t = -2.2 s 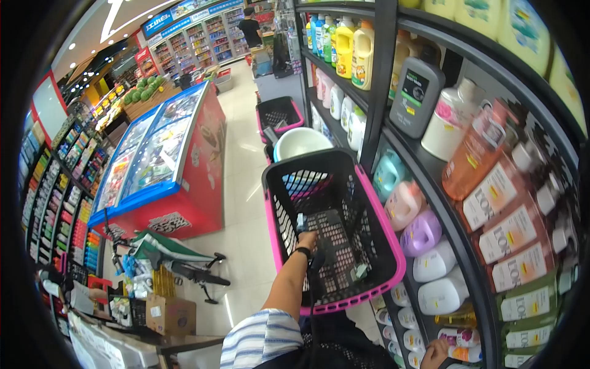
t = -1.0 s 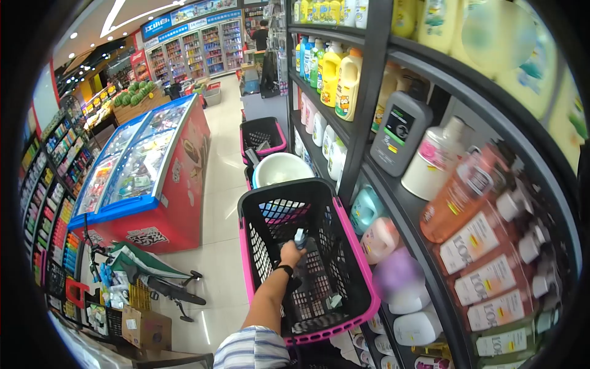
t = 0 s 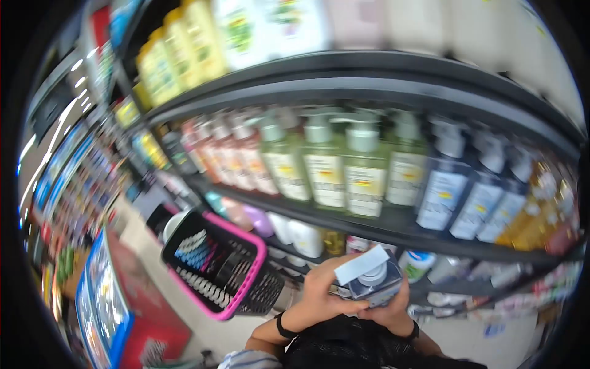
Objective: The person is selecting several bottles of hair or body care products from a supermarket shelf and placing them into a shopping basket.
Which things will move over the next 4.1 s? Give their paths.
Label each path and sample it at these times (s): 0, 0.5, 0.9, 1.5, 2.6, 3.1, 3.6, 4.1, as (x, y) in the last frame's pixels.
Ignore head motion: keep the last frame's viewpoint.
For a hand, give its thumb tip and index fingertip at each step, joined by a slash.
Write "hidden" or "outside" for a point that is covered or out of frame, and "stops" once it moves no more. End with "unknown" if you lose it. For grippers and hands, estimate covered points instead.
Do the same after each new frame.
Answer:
blue pump bottle: (374, 280) (402, 222) (421, 194) (373, 186) (417, 204) (413, 170) (418, 172) (424, 180)
left hand: (363, 292)/(350, 250) (391, 257)/(375, 223) (402, 236)/(392, 204) (362, 226)/(349, 202) (391, 240)/(381, 215) (398, 216)/(390, 189) (398, 217)/(394, 187) (343, 214)/(318, 185)
right hand: (350, 297)/(391, 263) (374, 251)/(434, 225) (394, 220)/(449, 204) (360, 215)/(404, 193) (383, 226)/(437, 220) (392, 201)/(424, 184) (393, 216)/(416, 198) (364, 227)/(371, 206)

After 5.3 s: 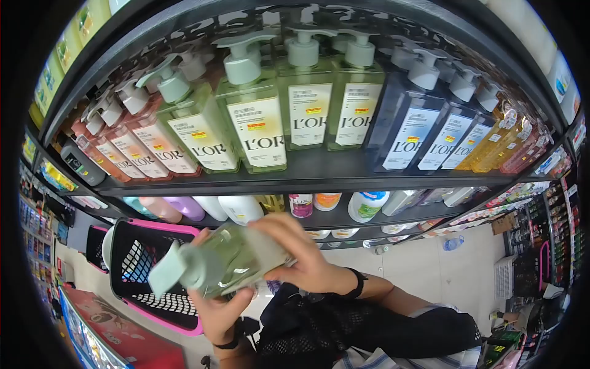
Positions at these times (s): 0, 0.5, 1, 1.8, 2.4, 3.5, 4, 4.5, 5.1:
green pump bottle: (230, 258) (147, 286) (154, 268) (166, 258) (176, 259) stops
left hand: (256, 287)/(206, 239) (145, 293)/(128, 289) (154, 264)/(150, 268) (171, 257)/(166, 261) (185, 261)/(186, 264) (283, 201)/(282, 183) (340, 126)/(339, 89) (334, 130)/(331, 93) (332, 136)/(333, 100)
right hand: (259, 280)/(257, 221) (197, 289)/(188, 282) (212, 267)/(209, 264) (337, 296)/(335, 296) (326, 291)/(326, 291) (329, 186)/(329, 162) (351, 119)/(380, 67) (350, 118)/(382, 67) (349, 134)/(356, 83)

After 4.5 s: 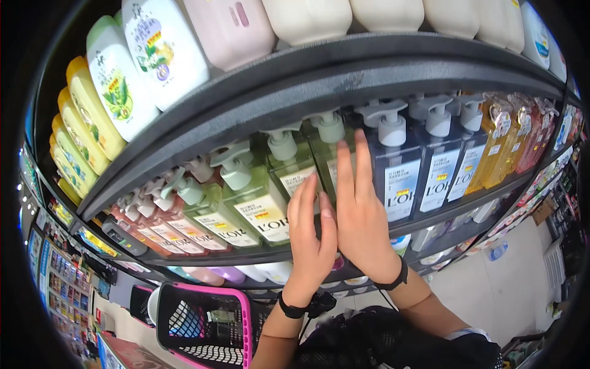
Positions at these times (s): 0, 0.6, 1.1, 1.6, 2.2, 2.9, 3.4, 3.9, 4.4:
green pump bottle: (332, 161) (342, 175) (340, 171) (348, 190) (240, 291) (201, 330) (219, 331) (221, 328) (222, 327)
left hand: (322, 208)/(312, 177) (324, 211)/(316, 182) (322, 206)/(310, 171) (333, 212)/(306, 170) (252, 315)/(207, 270) (194, 326)/(187, 333) (219, 329)/(215, 334) (225, 327)/(222, 333) (189, 300)/(195, 308)
right hand: (333, 195)/(345, 143) (338, 206)/(327, 166) (337, 199)/(323, 158) (347, 219)/(327, 188) (347, 301)/(334, 308) (285, 298)/(277, 298) (349, 310)/(343, 312) (353, 310)/(349, 312) (300, 281)/(288, 280)

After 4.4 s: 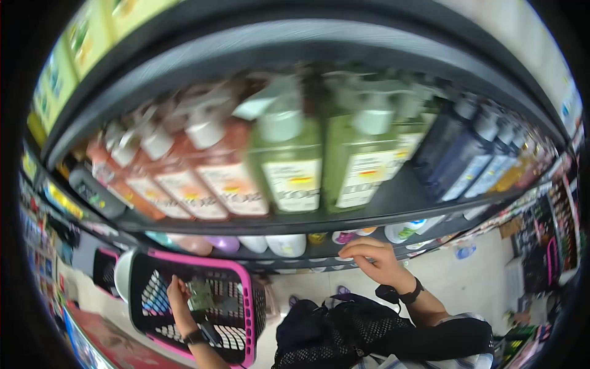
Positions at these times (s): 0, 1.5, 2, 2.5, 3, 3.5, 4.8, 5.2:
green pump bottle: (406, 143) (419, 175) (366, 313) (221, 328) (187, 313) (204, 320) hidden (206, 313)
left hand: (174, 275)/(181, 285) (375, 245)/(364, 216) (367, 332)/(314, 290) (230, 341)/(184, 328) (183, 310)/(171, 314) (204, 315)/(200, 325) (211, 266)/(209, 258) (360, 221)/(336, 185)
right hand: (358, 257)/(348, 256) (414, 195)/(445, 156) (387, 334)/(393, 273) (283, 341)/(257, 308) (276, 277)/(270, 275) (293, 270)/(291, 270) (389, 227)/(394, 208) (378, 210)/(389, 156)

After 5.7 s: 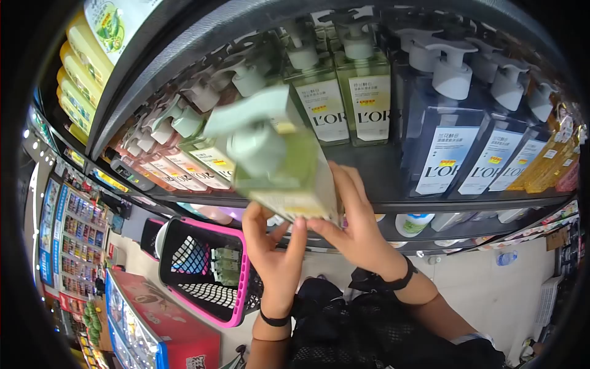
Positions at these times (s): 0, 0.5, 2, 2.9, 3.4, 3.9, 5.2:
green pump bottle: (281, 171) (263, 292) (228, 259) (233, 254) hidden hidden hidden
green pump bottle: (318, 103) (318, 103) (318, 103) (318, 103) (318, 103) (318, 103) (318, 117)
left hand: (303, 222)/(264, 194) (302, 314)/(247, 252) (234, 256)/(227, 255) (237, 256)/(236, 256) (203, 243)/(205, 241) (217, 225)/(218, 220) (332, 120)/(288, 78)
right hand: (308, 221)/(326, 162) (300, 304)/(287, 254) (292, 241)/(291, 243) (213, 238)/(211, 218) unknown

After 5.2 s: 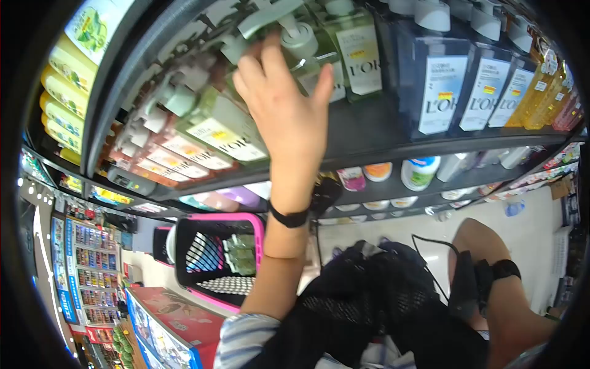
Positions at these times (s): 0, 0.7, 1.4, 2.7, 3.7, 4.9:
green pump bottle: (312, 69) (279, 143) (213, 261) (255, 251) (241, 271) (241, 271)
green pump bottle: (356, 54) (356, 54) (356, 54) (356, 54) (356, 54) (366, 239)
left hand: (325, 70)/(277, 34) (288, 171)/(230, 134) (209, 258)/(195, 259) (267, 256)/(263, 249) (347, 74)/(313, 30) (362, 277)/(321, 227)

